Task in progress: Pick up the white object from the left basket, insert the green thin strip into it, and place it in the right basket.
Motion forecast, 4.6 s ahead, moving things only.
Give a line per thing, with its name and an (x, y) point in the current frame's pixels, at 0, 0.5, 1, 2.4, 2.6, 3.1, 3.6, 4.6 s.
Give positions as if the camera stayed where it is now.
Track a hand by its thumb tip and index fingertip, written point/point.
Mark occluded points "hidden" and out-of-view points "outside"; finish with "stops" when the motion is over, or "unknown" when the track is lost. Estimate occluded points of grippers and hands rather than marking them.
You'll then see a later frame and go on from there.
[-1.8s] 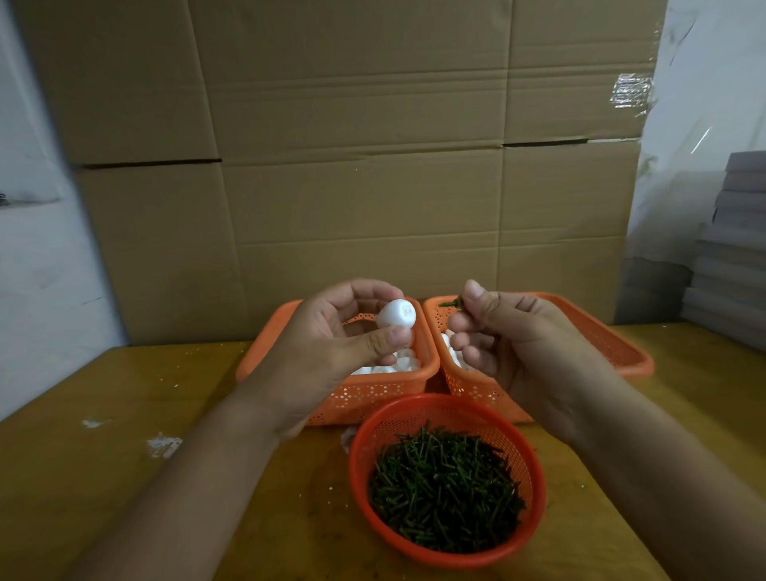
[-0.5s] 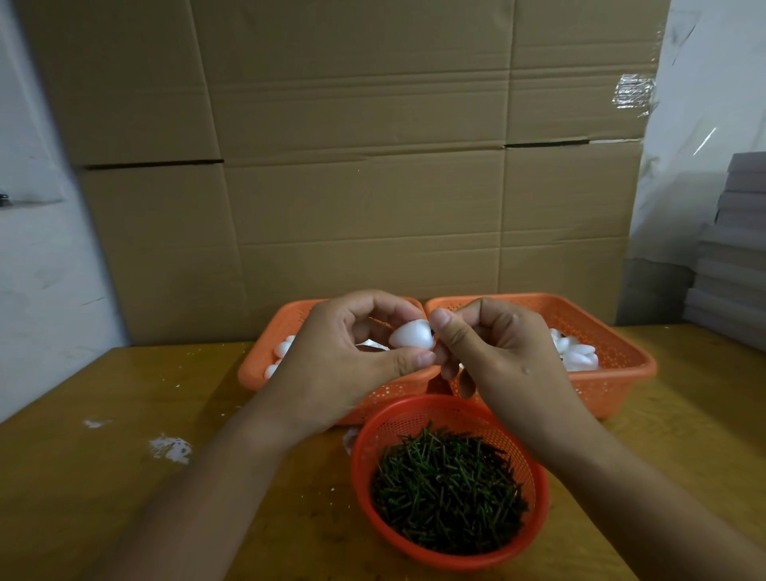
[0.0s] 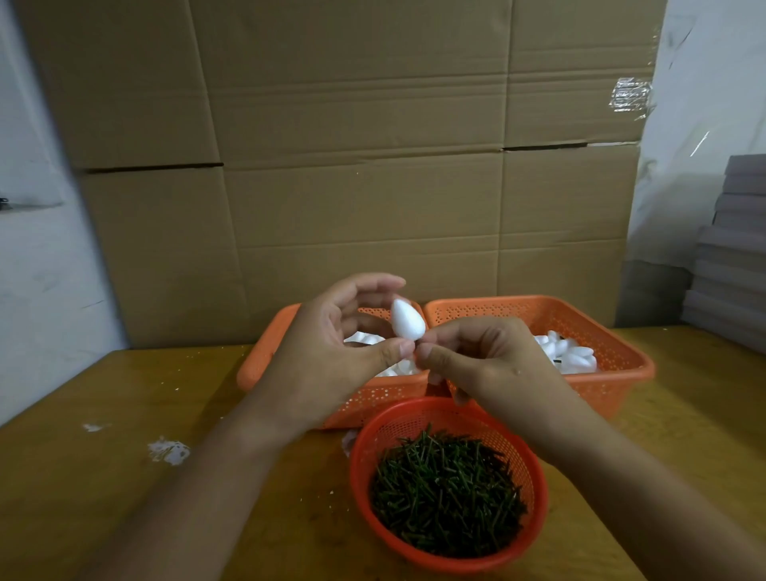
white foam bud: (407, 320) (408, 323) (407, 322) (412, 310) (409, 314) (403, 314) (529, 310) hidden
left hand: (414, 348)/(407, 286) (423, 334)/(419, 312) (408, 319)/(417, 305) (413, 324)/(406, 291) (415, 327)/(410, 300) (408, 325)/(406, 300) (348, 297)/(353, 280) (333, 344)/(338, 334)
right hand: (418, 347)/(412, 357) (407, 353)/(412, 372) (409, 350)/(402, 373) (409, 341)/(404, 357) (408, 346)/(405, 360) (411, 340)/(406, 356) (536, 320)/(548, 349) (431, 495)/(411, 467)

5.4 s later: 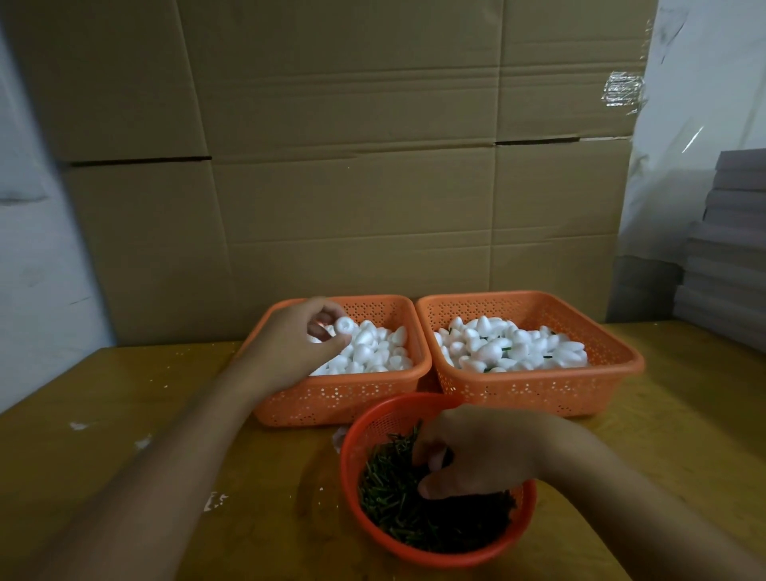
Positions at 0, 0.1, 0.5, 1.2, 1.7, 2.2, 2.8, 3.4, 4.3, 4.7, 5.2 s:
white foam bud: (345, 326) (351, 324) (370, 340) (369, 334) (371, 349) (359, 328) (365, 334) (372, 335) (371, 335) (378, 338) (382, 341)
left hand: (351, 335)/(349, 321) (358, 335)/(359, 317) (379, 355)/(377, 330) (380, 345)/(377, 331) (385, 372)/(368, 341) (355, 311)/(385, 330) (372, 324)/(383, 326) (370, 338)/(384, 320) (371, 343)/(381, 321) (379, 343)/(388, 320) (384, 351)/(386, 323)
right hand: (415, 487)/(407, 461) (415, 485)/(407, 460) (415, 483)/(408, 462) (413, 479)/(408, 460) (413, 480)/(407, 457) (415, 484)/(404, 455) (427, 478)/(416, 478) (432, 353)/(408, 342) (429, 347)/(412, 340) (430, 337)/(426, 346) (426, 339)/(425, 352)

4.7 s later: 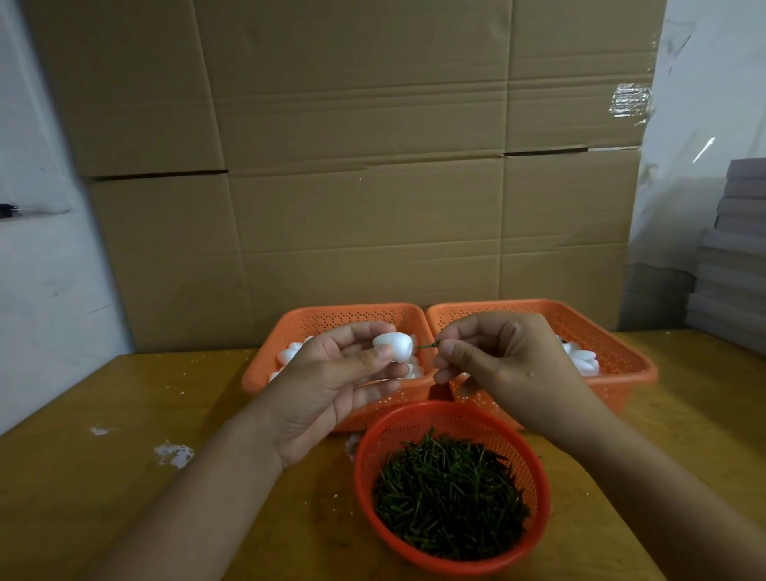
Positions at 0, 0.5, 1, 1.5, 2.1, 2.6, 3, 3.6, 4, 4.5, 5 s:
white foam bud: (393, 346) (397, 349) (406, 352) (405, 348) (405, 345) (401, 346) (402, 339) (402, 339) (454, 311) (526, 345) hidden
thin green stem: (427, 345) (425, 349) (421, 358) (418, 367) hidden hidden hidden hidden (463, 328) hidden hidden
left hand: (394, 352)/(402, 329) (399, 360)/(400, 332) (410, 364)/(410, 335) (403, 355)/(399, 321) (412, 356)/(399, 326) (402, 349)/(408, 323) (412, 358)/(406, 329) (410, 355)/(406, 331) (374, 331)/(377, 322) (371, 346)/(379, 333) (363, 344)/(372, 330)
right hand: (443, 346)/(440, 355) (439, 348)/(439, 361) (428, 350)/(427, 363) (415, 370)/(412, 387) (397, 376)/(403, 392) (399, 373)/(393, 396) (397, 367)/(399, 384) (401, 364)/(403, 387) (465, 331)/(459, 347) (550, 355)/(564, 373) (579, 351)/(579, 369)

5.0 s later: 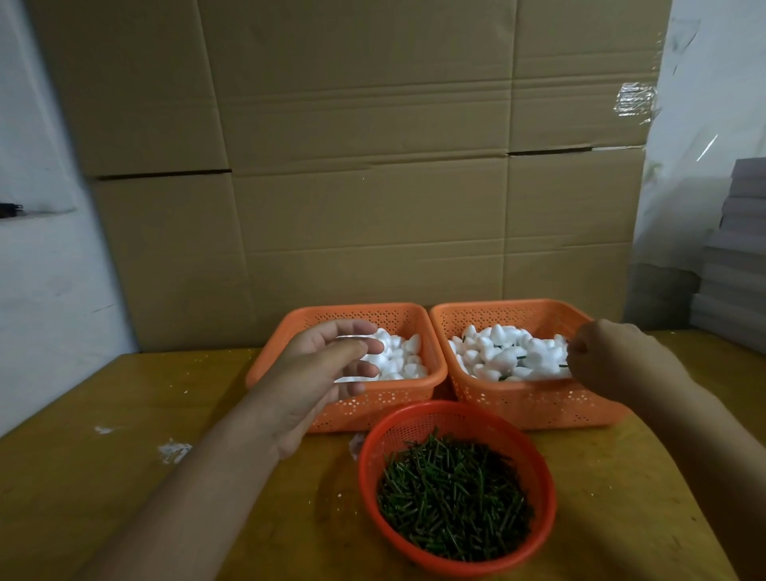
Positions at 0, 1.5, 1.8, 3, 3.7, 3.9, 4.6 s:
white foam bud: hidden hidden (381, 335) (405, 369) (386, 342) (394, 358) (370, 324)
left hand: (367, 344)/(376, 330) (377, 359)/(386, 342) (378, 336)/(386, 318) (415, 389)/(427, 355) (403, 342)/(402, 330) (418, 385)/(401, 350) (359, 313)/(391, 333)
right hand: (584, 351)/(583, 369) (449, 499)/(422, 475) (453, 492)/(426, 479) (455, 458)/(430, 470) (454, 457)/(437, 475) (448, 466)/(437, 470) (454, 467)/(434, 466)

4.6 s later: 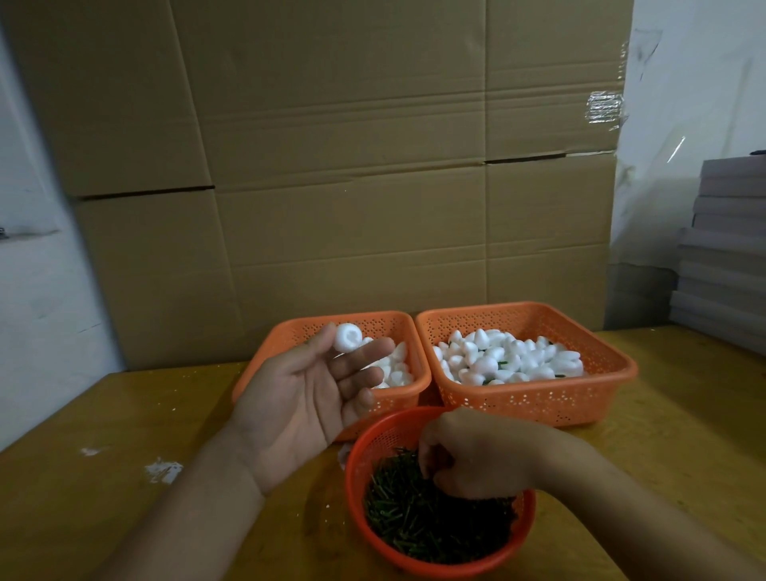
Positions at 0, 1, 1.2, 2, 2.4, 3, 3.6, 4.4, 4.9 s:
white foam bud: (347, 337) (380, 364) (381, 365) (382, 364) (391, 357) (388, 354) (384, 352) (384, 353) (478, 318)
thin green stem: hidden (410, 351) (408, 357) (402, 362) (389, 381) hidden hidden hidden (486, 329)
left hand: (337, 325)/(366, 345) (383, 375)/(385, 347) (387, 375)/(387, 348) (389, 373)/(385, 350) (383, 362)/(378, 334) (390, 359)/(401, 342) (392, 361)/(390, 333) (390, 362)/(391, 341) (344, 350)/(347, 332)
right hand: (438, 472)/(419, 473) (426, 349)/(415, 350) (420, 353)/(411, 354) (405, 364)/(397, 363) (386, 389)/(388, 400) (382, 386)/(381, 402) (382, 385)/(381, 401) (384, 381)/(380, 395) (488, 331)/(495, 354)

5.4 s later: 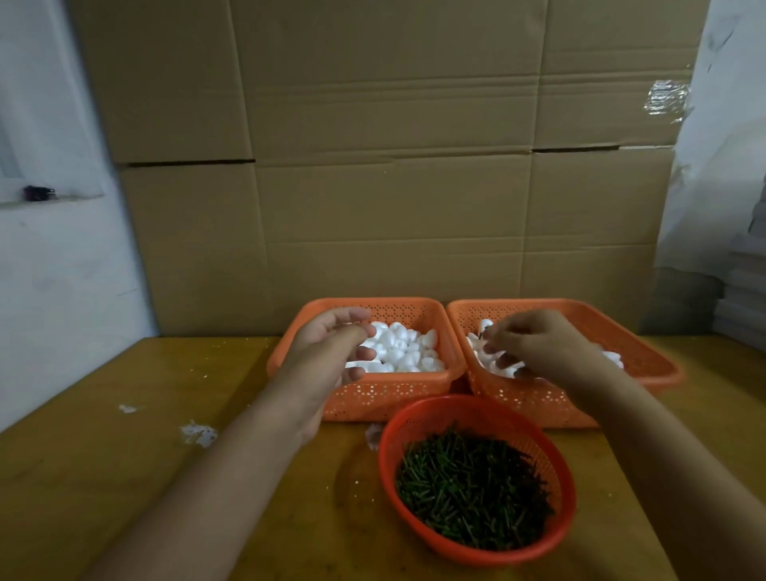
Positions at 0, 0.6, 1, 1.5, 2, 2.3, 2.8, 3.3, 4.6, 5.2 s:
white foam bud: hidden hidden hidden (359, 337) (415, 342) (413, 337) (399, 328) (437, 359) (423, 336) (402, 318)
left hand: (368, 329)/(370, 313) (346, 353)/(351, 340) (349, 368)/(351, 360) (356, 342)/(362, 340) (423, 359)/(430, 330) (423, 349)/(428, 329) (395, 319)/(425, 322) (444, 380)/(448, 335) (426, 320)/(431, 327) (394, 291)/(414, 324)
right hand: (490, 338)/(484, 349) (464, 528)/(422, 478) (465, 530)/(422, 480) (459, 519)/(423, 480) (458, 517)/(422, 480) (454, 517)/(421, 481) (455, 512)/(422, 478) (452, 511)/(421, 477) (451, 506)/(424, 476) (447, 457)/(437, 462)

